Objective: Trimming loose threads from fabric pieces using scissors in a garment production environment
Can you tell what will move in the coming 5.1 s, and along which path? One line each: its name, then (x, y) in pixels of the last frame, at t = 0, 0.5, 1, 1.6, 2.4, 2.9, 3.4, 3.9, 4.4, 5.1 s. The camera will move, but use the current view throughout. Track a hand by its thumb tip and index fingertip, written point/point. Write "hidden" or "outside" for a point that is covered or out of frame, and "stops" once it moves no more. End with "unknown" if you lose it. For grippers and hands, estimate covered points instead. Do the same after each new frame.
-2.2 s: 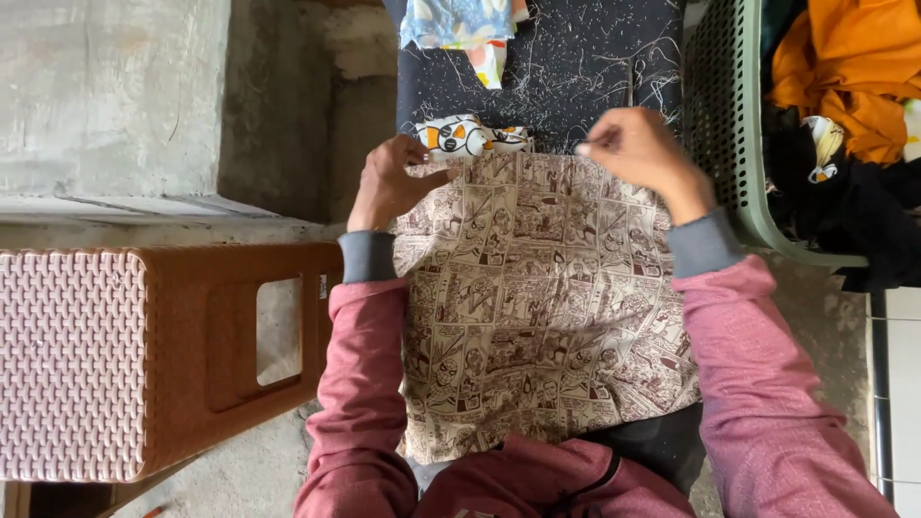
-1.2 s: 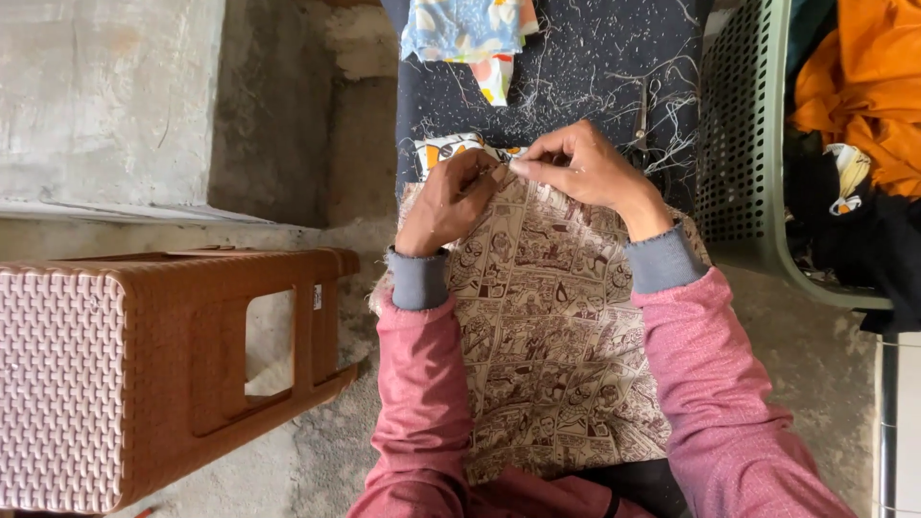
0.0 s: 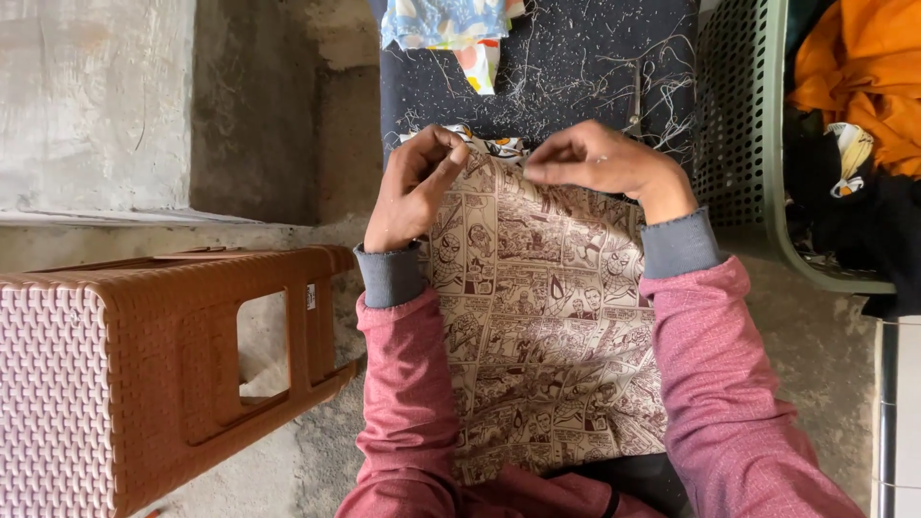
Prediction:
left hand: (461, 148)/(469, 155) (506, 191)/(512, 184) (507, 145)/(510, 151) (538, 186)/(514, 172) (511, 175)/(503, 163) (500, 159)/(533, 154) (497, 154)/(495, 176) (581, 190)/(569, 198) (565, 183)/(534, 200) (577, 167)/(535, 201)
right hand: (532, 175)/(531, 171) (538, 179)/(540, 179) (527, 139)/(532, 163) (543, 112)/(544, 133) (593, 67)/(583, 87) (576, 137)/(552, 179) (597, 176)/(589, 171) (584, 166)/(579, 168) (573, 182)/(569, 171) (565, 142)/(564, 152)

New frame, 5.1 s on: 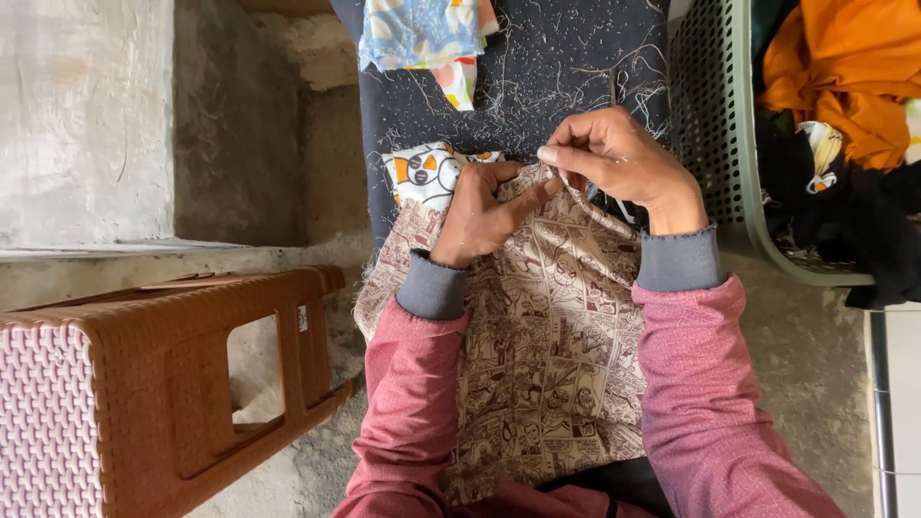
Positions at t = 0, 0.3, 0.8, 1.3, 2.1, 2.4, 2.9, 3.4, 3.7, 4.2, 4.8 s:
left hand: (557, 181)/(518, 216) (558, 191)/(521, 218) (550, 191)/(507, 216) (551, 189)/(512, 217) (542, 197)/(496, 218) (548, 213)/(547, 218) (534, 208)/(537, 206) (516, 190)/(511, 202) (516, 190)/(511, 204) (514, 192)/(500, 213) (514, 193)/(504, 212)
right hand: (544, 157)/(544, 167) (554, 124)/(557, 141) (563, 130)/(562, 122) (530, 165)/(536, 176) (648, 64)/(660, 66) (581, 182)/(547, 186) (604, 229)/(595, 225) (589, 195)/(584, 196) (591, 193)/(588, 196) (593, 185)/(592, 192) (571, 207)/(566, 209)

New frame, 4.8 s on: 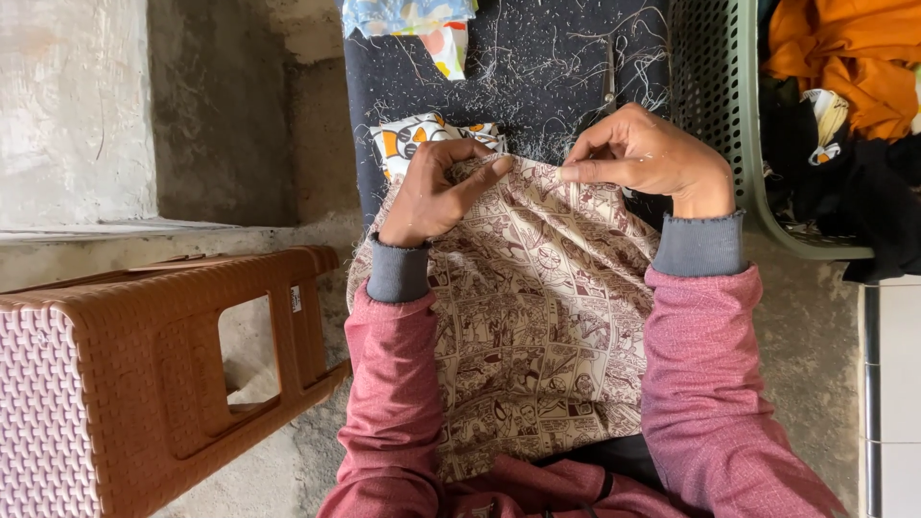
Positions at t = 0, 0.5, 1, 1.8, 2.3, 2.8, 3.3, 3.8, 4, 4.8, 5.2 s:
beige comic-print fabric: (530, 314) (528, 311) (527, 314) (524, 300) (519, 293) (515, 293) (508, 293) (503, 304) (504, 304) (500, 330) (515, 349)
bunch of pale loose threads: hidden hidden (559, 136) (583, 103) (583, 84) (597, 70) (593, 58) (649, 97) hidden hidden hidden
left hand: (506, 165)/(496, 186) (505, 165)/(494, 187) (505, 169)/(497, 189) (490, 167)/(484, 183) (457, 137)/(456, 143) (456, 150)/(452, 155) (424, 146)/(420, 149) (397, 144)/(392, 150) (399, 143)/(396, 145) (378, 203)/(376, 190) (339, 240)/(332, 236)
right hand: (566, 179)/(561, 182) (566, 149)/(576, 169) (571, 118)/(579, 138) (622, 59)/(621, 73) (635, 44)/(628, 53) (664, 32)/(654, 33) (687, 18)/(677, 20) (737, 11)/(731, 18) (659, 38)/(692, 1) (584, 232)/(586, 229) (654, 237)/(670, 243)

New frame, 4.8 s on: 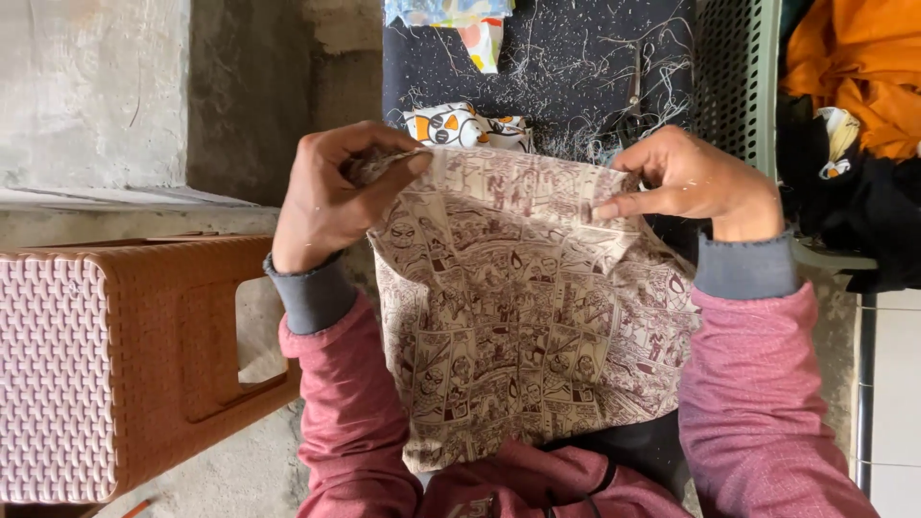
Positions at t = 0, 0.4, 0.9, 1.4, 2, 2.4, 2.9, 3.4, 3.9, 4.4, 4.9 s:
beige comic-print fabric: (525, 302) (540, 319) (531, 326) (529, 336) (522, 337) (520, 340) (512, 342) (503, 349) (500, 355) (493, 340) (484, 343)
left hand: (425, 167)/(423, 157) (386, 200)/(378, 197) (384, 212)/(383, 205) (583, 264)/(590, 217) (590, 295)/(581, 232) (584, 270)/(572, 268) (594, 267)/(560, 263) (597, 277)/(556, 269) (618, 297)/(576, 282) (558, 280)/(541, 256) (511, 266)/(494, 256)
right hand: (608, 217)/(609, 215) (676, 223)/(690, 231) (657, 238)/(651, 229) (632, 270)/(622, 258) (627, 266)/(616, 254) (629, 245)/(624, 243) (618, 265)/(609, 257) (590, 268)/(581, 249) (596, 244)/(596, 246) (627, 210)/(622, 221) (648, 195)/(641, 194)

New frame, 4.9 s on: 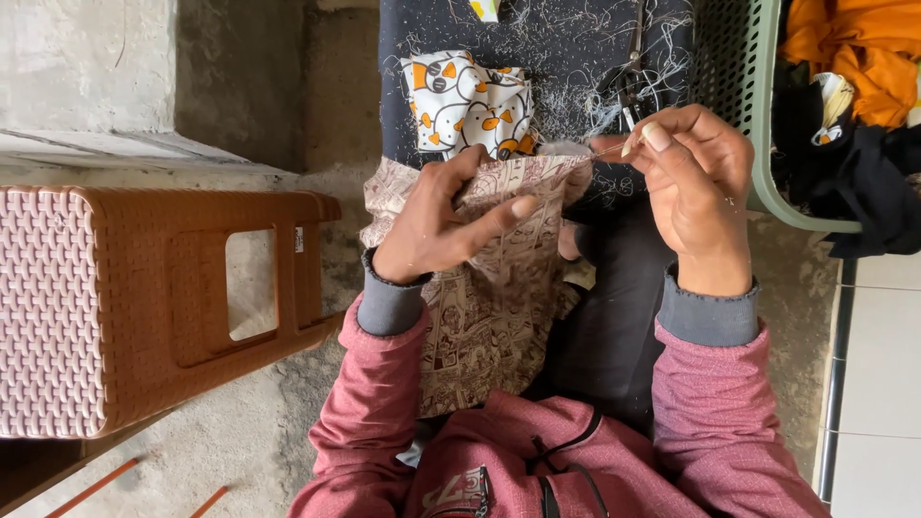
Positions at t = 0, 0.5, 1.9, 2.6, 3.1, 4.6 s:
beige comic-print fabric: (482, 281) (481, 285) (474, 288) (461, 288) (456, 286) (434, 299)
bunch of pale loose threads: (604, 151) (582, 149) (635, 127) (677, 95) (677, 93) hidden
left hand: (512, 202)/(495, 194) (536, 210)/(486, 209) (502, 227)/(441, 210) (440, 189)/(414, 218) (428, 208)/(393, 188) (425, 193)/(415, 159)
right hand: (652, 131)/(645, 133) (660, 128)/(652, 130) (751, 86)/(741, 97) (835, 39)/(830, 38) (850, 29)/(849, 29) (449, 214)/(431, 186)

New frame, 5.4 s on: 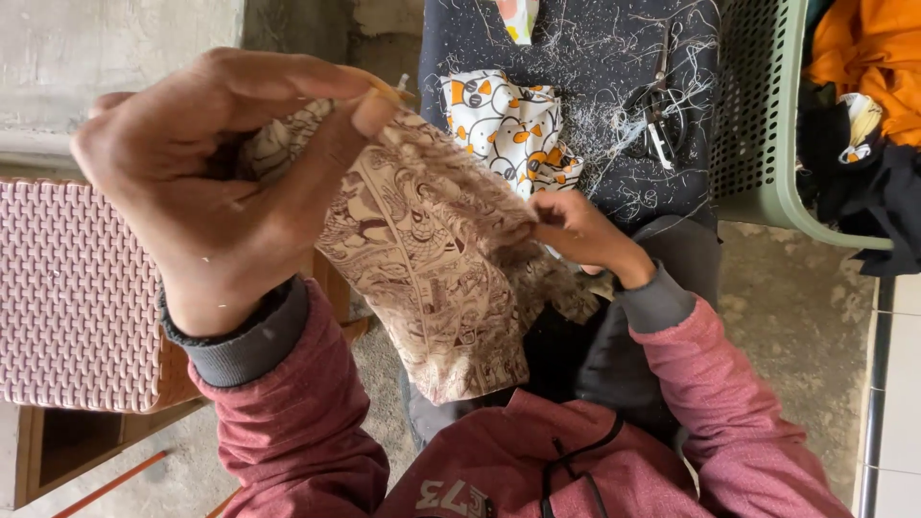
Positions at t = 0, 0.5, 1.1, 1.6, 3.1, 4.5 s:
beige comic-print fabric: (432, 252) (454, 227) (471, 222) (627, 371) (530, 251) (513, 255)
left hand: (382, 84)/(351, 87) (273, 65)/(242, 69) (249, 75)/(227, 75) (252, 324)/(286, 332) (360, 158)/(349, 162) (320, 141)/(329, 154)
right hand: (525, 225)/(510, 226) (723, 233)/(713, 211) (768, 219)/(778, 201) (903, 183)/(884, 183) (735, 99)/(746, 97) (499, 121)/(498, 97)

